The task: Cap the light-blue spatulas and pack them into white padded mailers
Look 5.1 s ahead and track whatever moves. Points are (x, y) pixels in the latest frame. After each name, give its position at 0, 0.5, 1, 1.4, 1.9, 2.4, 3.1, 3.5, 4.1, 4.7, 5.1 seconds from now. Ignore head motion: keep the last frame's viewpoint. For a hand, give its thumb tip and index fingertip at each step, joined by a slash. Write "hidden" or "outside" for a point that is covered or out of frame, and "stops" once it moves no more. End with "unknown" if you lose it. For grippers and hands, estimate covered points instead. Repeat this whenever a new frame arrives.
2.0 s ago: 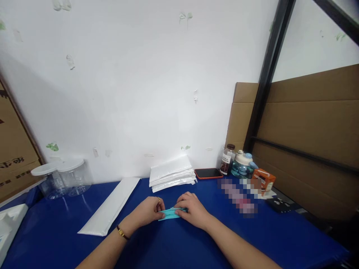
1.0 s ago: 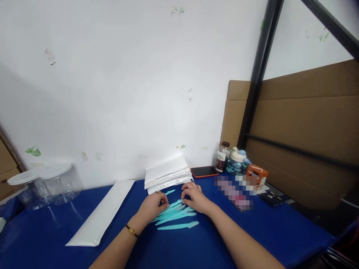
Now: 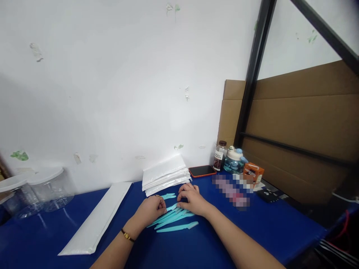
light-blue spatula: hidden hidden hidden hidden (176, 220) (176, 220) (176, 220) (176, 220) (176, 220) (163, 202) hidden
light-blue spatula: hidden hidden hidden hidden hidden hidden (174, 209) (175, 209) (167, 207) (164, 207) hidden
left hand: (165, 211)/(164, 211) (161, 201)/(160, 199) (161, 204)/(161, 205) (166, 208)/(164, 204) (165, 204)/(165, 206) (164, 203)/(162, 200) (156, 201)/(158, 205) (168, 210)/(168, 207) (162, 206)/(162, 202) (157, 205)/(159, 204) (177, 233)/(175, 226)
right hand: (177, 207)/(178, 204) (184, 195)/(185, 193) (181, 201)/(184, 200) (180, 205)/(182, 202) (179, 206)/(183, 203) (185, 211)/(186, 204) (186, 194)/(189, 194) (186, 211)/(189, 206) (187, 207)/(189, 203) (190, 195)/(191, 195) (195, 225)/(192, 215)

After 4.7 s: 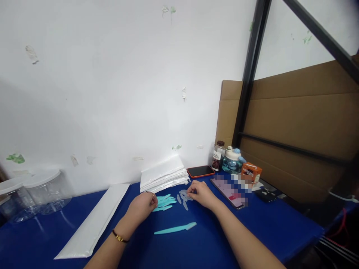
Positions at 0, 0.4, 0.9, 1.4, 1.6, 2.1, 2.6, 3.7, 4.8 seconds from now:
light-blue spatula: (176, 229) (179, 228) (167, 215) (165, 216) (166, 217) (165, 219) (168, 224) (161, 230) (161, 230)
light-blue spatula: hidden hidden hidden hidden hidden hidden hidden (162, 219) (160, 225)
clear plastic cap: (191, 225) (190, 226) (190, 202) hidden hidden hidden hidden hidden hidden
left hand: (156, 207)/(157, 206) (174, 235)/(173, 227) (158, 221)/(158, 218) (161, 221)/(162, 216) (160, 219)/(160, 223) (158, 219)/(160, 225) (162, 223)/(164, 222) (160, 215)/(158, 222) (153, 208)/(153, 207)
right hand: (188, 196)/(189, 196) (193, 226)/(190, 216) (191, 206)/(191, 205) (190, 201)/(190, 203) (188, 206)/(188, 207) (184, 214)/(184, 213) (183, 214)/(182, 215) (183, 212)/(182, 212) (194, 196)/(193, 197)

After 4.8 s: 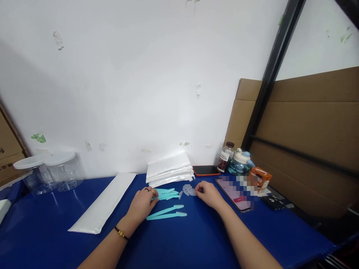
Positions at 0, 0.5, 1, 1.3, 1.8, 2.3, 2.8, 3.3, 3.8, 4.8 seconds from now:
left hand: (157, 198)/(157, 198) (160, 205)/(159, 208) (161, 200)/(161, 200) (156, 201)/(155, 202) (160, 206)/(158, 207) (157, 200)/(156, 204) (161, 201)/(160, 207) (156, 197)/(156, 199) (160, 200)/(159, 207) (159, 198)/(161, 195)
right hand: (197, 192)/(196, 193) (191, 202)/(191, 202) (184, 195)/(185, 198) (185, 196)/(185, 196) (182, 203)/(181, 204) (189, 192)/(189, 193) (182, 202)/(182, 202) (195, 187)/(196, 189) (189, 198)/(186, 198) (189, 190)/(187, 190)

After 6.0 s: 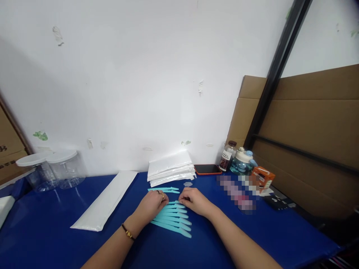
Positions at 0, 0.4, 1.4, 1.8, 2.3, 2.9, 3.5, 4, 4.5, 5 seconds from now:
bunch of light-blue spatulas: (172, 218) (172, 218) (172, 218) (172, 218) (172, 218) (172, 218) (173, 215) (187, 212) (202, 190) (201, 190)
light-blue spatula: (172, 228) (172, 228) (172, 228) (172, 228) (172, 228) (172, 228) (174, 235) hidden hidden hidden
light-blue spatula: (164, 189) (164, 189) (164, 189) (167, 188) (163, 190) (166, 194) (170, 195) hidden hidden hidden
clear plastic cap: hidden (186, 182) (186, 182) (186, 183) (186, 184) (182, 191) (180, 194) hidden hidden hidden
left hand: (166, 200)/(167, 205) (159, 196)/(161, 194) (158, 199)/(158, 201) (161, 195)/(165, 192) (160, 195)/(160, 194) (157, 196)/(157, 197) (169, 223)/(170, 190) (173, 218)/(177, 209) unknown
right hand: (182, 200)/(180, 203) (191, 189)/(188, 189) (184, 198)/(183, 197) (188, 189)/(183, 187) (186, 189)/(185, 187) (187, 190)/(183, 193) (189, 184)/(185, 183) (193, 183)/(190, 180) (182, 189)/(179, 179) (188, 183)/(187, 184)

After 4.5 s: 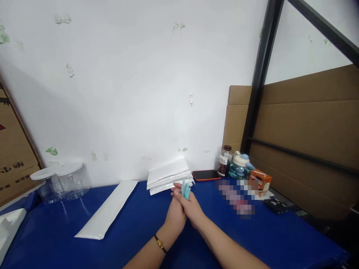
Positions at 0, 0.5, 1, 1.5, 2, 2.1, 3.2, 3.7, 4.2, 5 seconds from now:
white padded mailer: (108, 208) (105, 209) (114, 200) (150, 207) (152, 209) (149, 209) (140, 212) (149, 192) (139, 201) (168, 167)
bunch of light-blue spatulas: (185, 191) (190, 191) (175, 189) (188, 157) (172, 166) (167, 166) hidden hidden hidden hidden
right hand: (177, 194)/(175, 185) (183, 188)/(183, 190) (163, 191)/(162, 190) (187, 145)/(185, 154) (173, 153)/(169, 160) (158, 165)/(155, 167) (161, 183)/(157, 175) (170, 165)/(171, 170) (174, 161)/(172, 162) (183, 165)/(182, 164)

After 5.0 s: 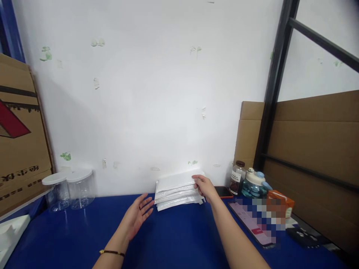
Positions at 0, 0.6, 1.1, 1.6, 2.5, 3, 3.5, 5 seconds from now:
white padded mailer: (179, 181) (177, 180) (145, 185) (129, 203) (139, 212) (163, 214) (139, 215) (134, 227)
stack of white padded mailers: (179, 191) (179, 189) (143, 195) (127, 213) (133, 223) (160, 225) (138, 224) (142, 206)
half stack of white padded mailers: hidden hidden hidden hidden (125, 217) (131, 222) (113, 221) (107, 217)
left hand: (145, 196)/(147, 194) (160, 185)/(156, 184) (124, 193)/(122, 190) (108, 219)/(93, 215) (136, 206)/(136, 201) (134, 208)/(130, 198) (115, 206)/(112, 198) (139, 211)/(150, 220)
right hand: (195, 179)/(193, 178) (196, 179)/(196, 179) (162, 186)/(161, 188) (155, 187)/(152, 188) (143, 201)/(148, 197) (167, 201)/(171, 198) (145, 203)/(153, 193) (172, 197)/(172, 184)

